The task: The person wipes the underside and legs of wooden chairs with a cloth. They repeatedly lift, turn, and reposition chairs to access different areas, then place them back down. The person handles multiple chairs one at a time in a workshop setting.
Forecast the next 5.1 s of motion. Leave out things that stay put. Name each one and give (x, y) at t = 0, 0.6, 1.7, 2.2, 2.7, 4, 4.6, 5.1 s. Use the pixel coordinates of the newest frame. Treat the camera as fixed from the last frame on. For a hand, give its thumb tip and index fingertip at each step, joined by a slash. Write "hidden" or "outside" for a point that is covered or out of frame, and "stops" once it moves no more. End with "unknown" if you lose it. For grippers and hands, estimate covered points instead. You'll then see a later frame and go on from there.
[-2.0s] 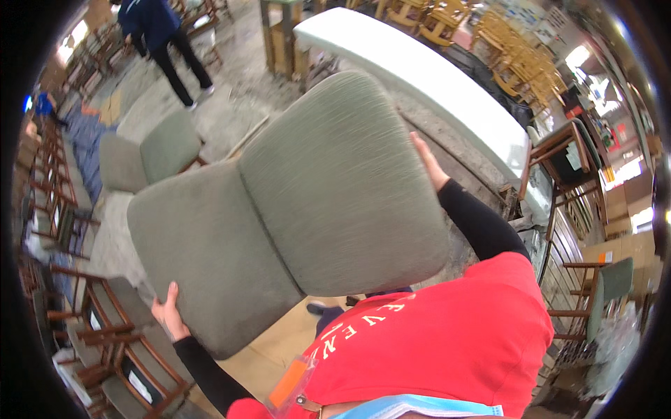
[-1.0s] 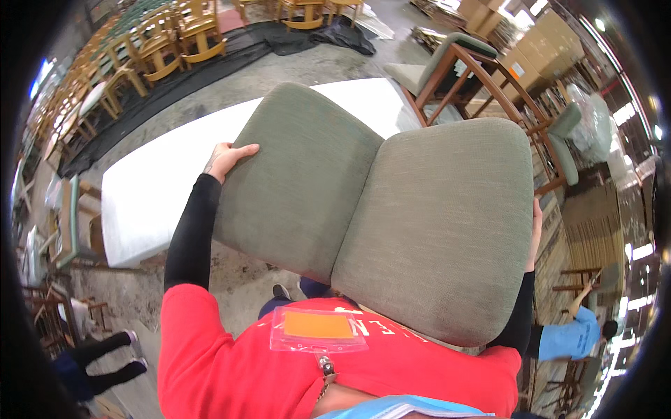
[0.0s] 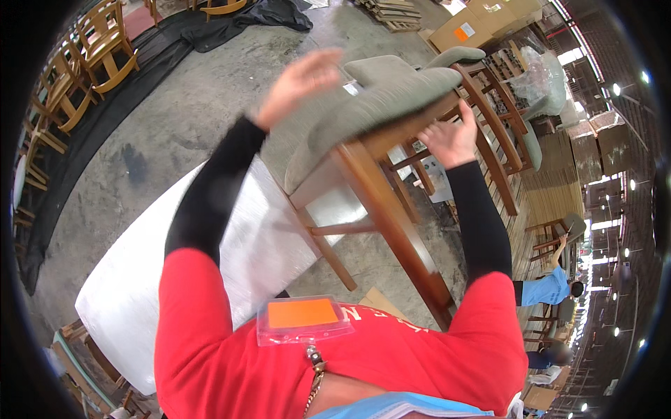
wooden chair with green upholstery: (383, 131) (329, 106) (359, 112) (370, 110) (371, 118) (361, 114) stops
grey cloth: hidden hidden (403, 124) (392, 126) (417, 163) (394, 255) (414, 241) (424, 225)
left hand: (333, 80)/(332, 51) (303, 76)/(287, 56) (411, 232)/(372, 219) (419, 267)/(390, 267) (425, 254)/(388, 252) (498, 273)/(494, 271) (491, 246)/(483, 244) (493, 236)/(485, 212)
right hand: (460, 96)/(425, 105) (384, 70)/(375, 74) (430, 199)/(431, 201) (393, 126)/(393, 116) (420, 163)/(413, 157) (403, 245)/(386, 229) (418, 232)/(416, 222) (392, 188)/(363, 193)

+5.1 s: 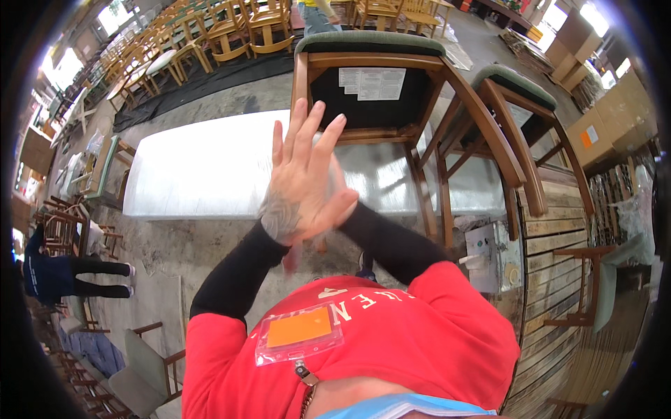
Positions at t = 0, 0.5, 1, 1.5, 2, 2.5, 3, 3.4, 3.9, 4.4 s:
wooden chair with green upholstery: (369, 105) (374, 106) (368, 98) (370, 92) (367, 96) (374, 87) (385, 103) (382, 112) (417, 88) (400, 73)
grey cloth: (332, 178) (369, 204) (480, 129) (446, 88) (502, 189) (458, 108) (487, 141) (459, 271) (289, 94) (407, 71)
left hand: (357, 188)/(332, 117) (361, 177)/(357, 144) (360, 219)/(355, 194) (356, 221)/(354, 193) (359, 213)/(353, 195) (349, 230)/(351, 203) (353, 200)/(349, 185) (340, 169)/(336, 162) (304, 174)/(265, 119) (327, 184)/(319, 148)
right hand: (322, 124)/(304, 122) (384, 169)/(382, 166) (478, 126)/(490, 120) (432, 65)/(458, 42) (504, 176)/(520, 156) (454, 96)/(464, 94) (482, 134)/(495, 130) (467, 256)/(468, 236) (296, 112)/(295, 99) (378, 66)/(386, 61)

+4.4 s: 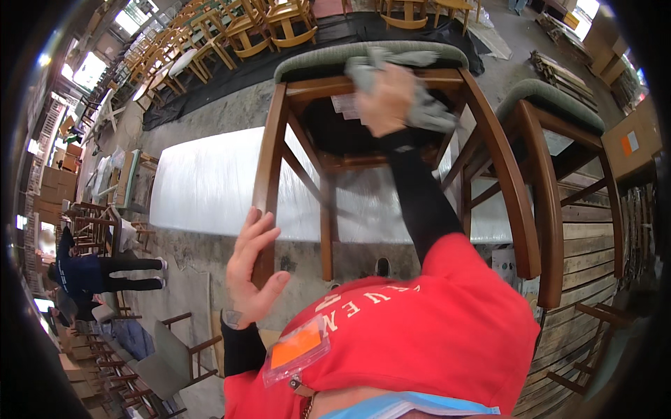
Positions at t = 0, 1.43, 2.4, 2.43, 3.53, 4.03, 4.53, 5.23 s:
wooden chair with green upholstery: (367, 126) (373, 122) (344, 120) (349, 119) (393, 136) (414, 156) (371, 196) (338, 224)
grey cloth: (404, 89) (281, 149) (292, 189) (303, 196) (441, 183) (441, 180) (444, 276) (302, 225)
left hand: (286, 272)/(276, 232) (259, 243)/(250, 211) (280, 267)/(249, 228) (285, 268)/(250, 224) (299, 292)/(290, 242) (293, 285)/(283, 241) (265, 261)/(242, 208) (248, 278)/(246, 222)
right hand: (366, 87)/(376, 79) (279, 182)/(289, 137) (278, 188)/(290, 168) (292, 193)/(302, 176) (433, 181)/(450, 177) (436, 176)/(452, 169) (439, 292)/(447, 289) (316, 234)/(307, 218)

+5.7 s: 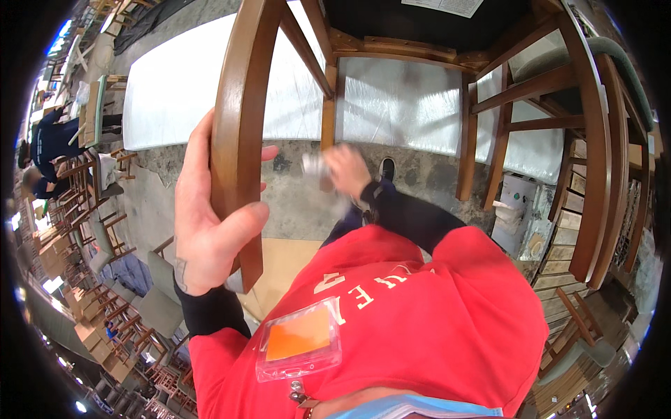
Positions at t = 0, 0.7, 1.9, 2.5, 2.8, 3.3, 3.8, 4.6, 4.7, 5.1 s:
wooden chair with green upholstery: (414, 29) (443, 19) (464, 8) (452, 6) (469, 6) (486, 6) (467, 2) outside outside outside
grey cloth: (317, 167) (463, 57) (530, 35) (524, 38) (494, 77) (490, 55) outside (559, 29) outside outside
left hand: (257, 208)/(224, 107) (262, 206)/(233, 99) (283, 145)/(281, 46) (284, 152)/(277, 58) (275, 156)/(284, 53) (287, 146)/(286, 49) (282, 149)/(277, 56) (292, 152)/(293, 53) (290, 153)/(290, 55) (276, 160)/(287, 61)
right hand: (331, 175)/(321, 161) (439, 67)/(454, 66) (515, 30)/(533, 51) (516, 31)/(533, 46) (491, 60)/(503, 72) (518, 53)/(524, 51) outside (507, 5)/(530, 6) outside outside

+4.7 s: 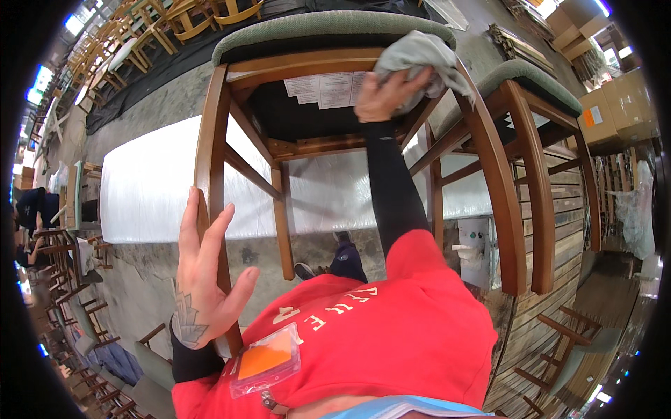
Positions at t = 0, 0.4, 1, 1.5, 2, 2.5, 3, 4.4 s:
wooden chair with green upholstery: (327, 115) (317, 115) (318, 115) (296, 118) (306, 119) (328, 120) (308, 120) (311, 118)
grey cloth: (421, 61) (344, 77) (268, 126) (270, 148) (289, 167) (262, 185) (384, 149) (353, 157)
left hand: (243, 272)/(228, 210) (236, 277)/(227, 214) (236, 278)/(227, 217) (232, 277)/(225, 217) (217, 281)/(198, 212) (194, 288)/(171, 215) (205, 287)/(181, 212) (208, 288)/(186, 210)
right hand: (367, 76)/(402, 57) (306, 97)/(311, 77) (251, 137)/(237, 119) (240, 162)/(229, 149) (277, 184)/(267, 173) (266, 191)/(255, 187) (354, 148)/(368, 137) (336, 168)/(339, 157)

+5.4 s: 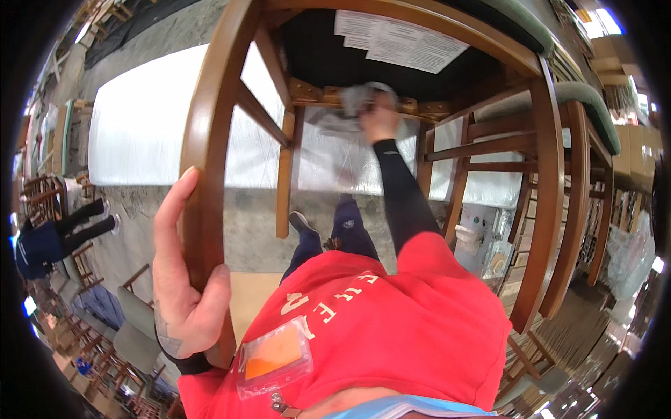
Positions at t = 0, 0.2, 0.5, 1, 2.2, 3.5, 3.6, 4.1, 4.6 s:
wooden chair with green upholstery: (390, 71) (385, 72) (390, 80) (395, 87) (399, 90) (405, 82) (398, 81) (408, 86) (401, 90)
grey cloth: (362, 103) (406, 110) (287, 89) (305, 94) (320, 113) (393, 106) (397, 105) (486, 87) (446, 99)
left hand: (216, 279)/(186, 172) (217, 281)/(192, 173) (214, 281)/(179, 172) (215, 275)/(187, 165) (214, 278)/(183, 169) (213, 269)/(185, 162) (214, 271)/(187, 165) (213, 266)/(187, 160) (214, 264)/(192, 162)
right hand: (357, 107)/(364, 95) (377, 102)/(396, 92) (292, 87)/(301, 75) (300, 109)/(299, 95) (338, 123)/(337, 110) (403, 117)/(411, 110) (412, 115)/(420, 107) (461, 80)/(480, 85) (426, 63)/(420, 64)

